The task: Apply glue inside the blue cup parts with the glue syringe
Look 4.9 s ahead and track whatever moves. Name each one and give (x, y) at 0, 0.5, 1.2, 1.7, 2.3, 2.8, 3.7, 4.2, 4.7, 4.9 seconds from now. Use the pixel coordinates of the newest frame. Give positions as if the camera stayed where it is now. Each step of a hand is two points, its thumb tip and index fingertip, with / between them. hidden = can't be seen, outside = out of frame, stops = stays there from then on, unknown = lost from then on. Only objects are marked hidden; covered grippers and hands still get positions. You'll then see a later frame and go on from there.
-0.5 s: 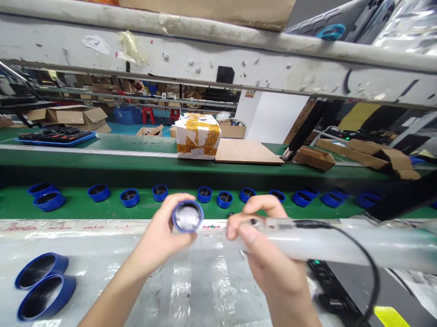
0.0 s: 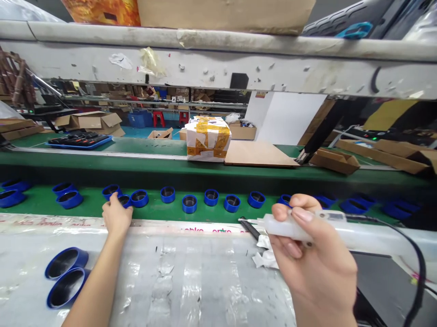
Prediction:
translucent glue syringe with black cable: (345, 235) (331, 236) (365, 270) (366, 274) (355, 275) (356, 274) (350, 277) (347, 275) (352, 279) (352, 279)
blue cup with black interior: (124, 202) (104, 208) stops
blue cup with black interior: (139, 198) (174, 202) (230, 242) (226, 245) (220, 239) (216, 237) (214, 239) (221, 245) (227, 250) (230, 254)
left hand: (134, 196)/(127, 190) (179, 202)/(178, 199) (213, 257)/(224, 222) (208, 256)/(223, 222) (201, 252)/(219, 221) (198, 247)/(215, 215) (198, 245)/(217, 216) (202, 251)/(224, 223) (205, 260)/(229, 231) (207, 262)/(232, 239)
right hand: (287, 204)/(295, 207) (273, 206)/(277, 211) (247, 217)/(263, 223) (246, 221)/(261, 228) (239, 225)/(249, 230) (236, 229)/(244, 232) (225, 244)/(235, 248) (221, 246)/(233, 249) (225, 248)/(237, 250) (226, 244)/(240, 245)

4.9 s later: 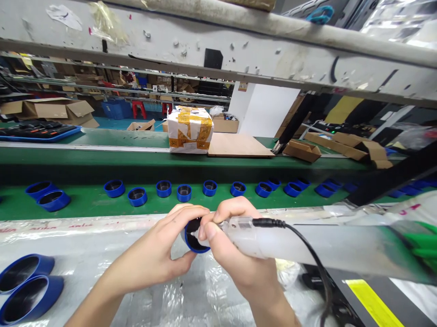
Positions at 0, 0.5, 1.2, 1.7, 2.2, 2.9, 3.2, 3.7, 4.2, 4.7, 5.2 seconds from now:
translucent glue syringe with black cable: (307, 244) (317, 245) (328, 242) (331, 252) (313, 252) (319, 229) (305, 218) (295, 217) (305, 224) (311, 236) (316, 241)
blue cup with black interior: (198, 234) (203, 239) (201, 236) (201, 235) (201, 236) (155, 194) (82, 205) (77, 205) (60, 202) stops
blue cup with black interior: (137, 196) (137, 196) (137, 196) (137, 196) (137, 196) (137, 196) (137, 196) (95, 190) (189, 218) (199, 234) (195, 232)
left hand: (187, 249)/(211, 225) (189, 252)/(217, 219) (188, 250)/(208, 211) (188, 249)/(205, 211) (191, 250)/(209, 210) (162, 198)/(152, 179) (96, 195)/(80, 191) (124, 197)/(121, 201) (197, 236)/(200, 203) (199, 250)/(216, 220) (191, 250)/(211, 216)
right hand: (203, 228)/(215, 228) (210, 217)/(224, 220) (223, 209)/(239, 211) (219, 212)/(234, 215) (206, 221)/(218, 222) (244, 197)/(255, 197) (248, 193)/(256, 193) (240, 190)/(250, 194) (231, 198)/(243, 198) (218, 209)/(235, 209) (220, 211)/(235, 212)

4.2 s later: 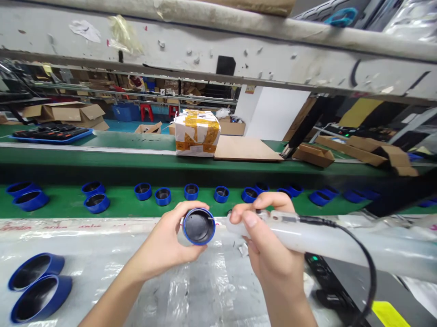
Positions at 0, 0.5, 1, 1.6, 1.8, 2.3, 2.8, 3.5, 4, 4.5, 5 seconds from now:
translucent glue syringe with black cable: (328, 242) (337, 256) (342, 262) (350, 272) (349, 272) (340, 270) (333, 275) (331, 275) (340, 279) (356, 276) (360, 271)
blue cup with black interior: (199, 226) (210, 243) (208, 242) (201, 236) (198, 235) (194, 233) (195, 235) (205, 241) (212, 249) (217, 255) (213, 254)
left hand: (205, 244)/(208, 209) (207, 259)/(225, 228) (199, 258)/(220, 223) (187, 249)/(209, 215) (187, 246)/(207, 213) (185, 244)/(204, 209) (186, 245)/(206, 211) (198, 257)/(216, 223) (203, 266)/(223, 234) (201, 269)/(230, 239) (200, 270)/(227, 237)
right hand: (243, 207)/(256, 208) (229, 218)/(248, 220) (231, 221)/(248, 223) (230, 226)/(247, 228) (229, 228)/(244, 230) (222, 234)/(235, 238) (211, 243)/(223, 244) (209, 245)/(222, 248) (214, 244)/(231, 249) (226, 234)/(248, 234) (234, 225)/(255, 225)

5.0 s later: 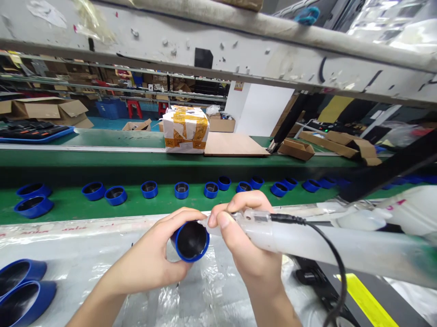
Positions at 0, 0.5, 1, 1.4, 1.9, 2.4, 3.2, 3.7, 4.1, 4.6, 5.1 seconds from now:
translucent glue syringe with black cable: (318, 243) (301, 221) (291, 224) (284, 232) (287, 235) (295, 236) (290, 237) (286, 240) (281, 247) (279, 248) (288, 245)
blue cup with black interior: (192, 241) (81, 209) (23, 207) stops
blue cup with black interior: (116, 195) (116, 195) (122, 192) (187, 223) (192, 235) (189, 236) (176, 228) (171, 228) (173, 231) (180, 238) (189, 247)
left hand: (188, 261)/(213, 227) (94, 194)/(80, 189) (141, 188)/(138, 185) (206, 242)/(199, 208) (199, 252)/(205, 223) (195, 249)/(204, 224) (184, 236)/(192, 218) (183, 237)/(191, 216) (185, 241)/(194, 220) (188, 254)/(204, 225) (195, 264)/(205, 243)
right hand: (216, 215)/(233, 212) (239, 199)/(248, 196) (237, 200)/(241, 199) (213, 208)/(222, 209) (210, 212)/(225, 210) (213, 211)/(227, 211) (207, 219)/(218, 218) (199, 227)/(209, 226) (190, 239)/(201, 238) (189, 241)/(199, 242) (198, 232)/(212, 229)

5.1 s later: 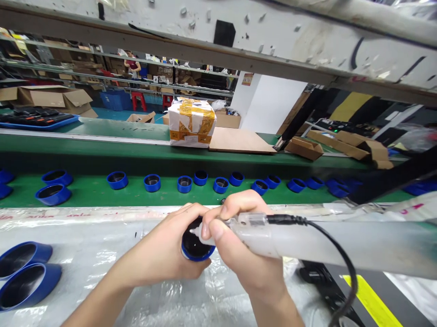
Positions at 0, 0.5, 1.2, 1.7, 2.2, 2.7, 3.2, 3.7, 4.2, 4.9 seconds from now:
translucent glue syringe with black cable: (311, 242) (325, 235) (336, 223) (310, 206) (313, 209) (315, 224) (333, 239) (337, 247) (337, 246) (320, 247)
blue cup with black interior: (197, 239) (200, 242) (113, 177) (77, 190) stops
blue cup with black interior: (152, 183) (152, 183) (152, 183) (136, 178) (169, 182) (196, 209) (200, 225) (200, 224) (194, 218) (184, 214)
left hand: (199, 256)/(210, 236) (203, 259)/(212, 232) (136, 181)/(123, 172) (140, 186)/(134, 176) (182, 194)/(172, 181) (209, 230)/(201, 198) (205, 241)/(207, 210) (202, 237)/(209, 213) (196, 231)/(203, 207) (192, 225)/(196, 201)
right hand: (207, 224)/(224, 221) (215, 213)/(237, 211) (261, 187)/(279, 181) (252, 182)/(260, 177) (243, 185)/(255, 182) (228, 196)/(240, 193) (228, 202)/(244, 205) (228, 202)/(236, 208) (226, 201)/(232, 211) (215, 214)/(222, 221)

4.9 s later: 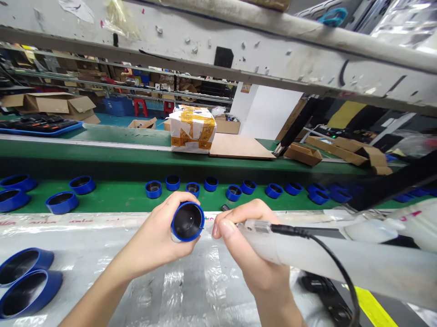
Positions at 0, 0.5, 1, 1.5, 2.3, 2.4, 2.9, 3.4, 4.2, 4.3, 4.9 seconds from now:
translucent glue syringe with black cable: (315, 253) (306, 256) (305, 261) (312, 256) (325, 241) (326, 241) (328, 229) (289, 219) (301, 221) (302, 225) (309, 229)
blue cup with black interior: (187, 222) (189, 222) (197, 231) (202, 239) (205, 242) (204, 241) (123, 179) (108, 189) stops
blue cup with black interior: (154, 189) (154, 189) (154, 189) (154, 189) (154, 189) (154, 189) (154, 189) (126, 187) (197, 215) (199, 219) (201, 226)
left hand: (194, 232)/(197, 208) (196, 236)/(199, 210) (197, 247)/(208, 219) (204, 258)/(213, 231) (202, 259)/(217, 230) (201, 258)/(216, 229) (139, 179)/(121, 169) (138, 190)/(134, 182) (209, 233)/(206, 203) (210, 236)/(209, 206) (207, 243)/(215, 215)
right hand: (216, 221)/(223, 228) (206, 232)/(210, 240) (204, 233)/(208, 243) (209, 230)/(219, 236) (224, 213)/(233, 220) (225, 212)/(233, 220) (260, 193)/(267, 189) (234, 195)/(234, 193) (227, 202)/(240, 202) (225, 201)/(240, 202) (228, 201)/(241, 204)

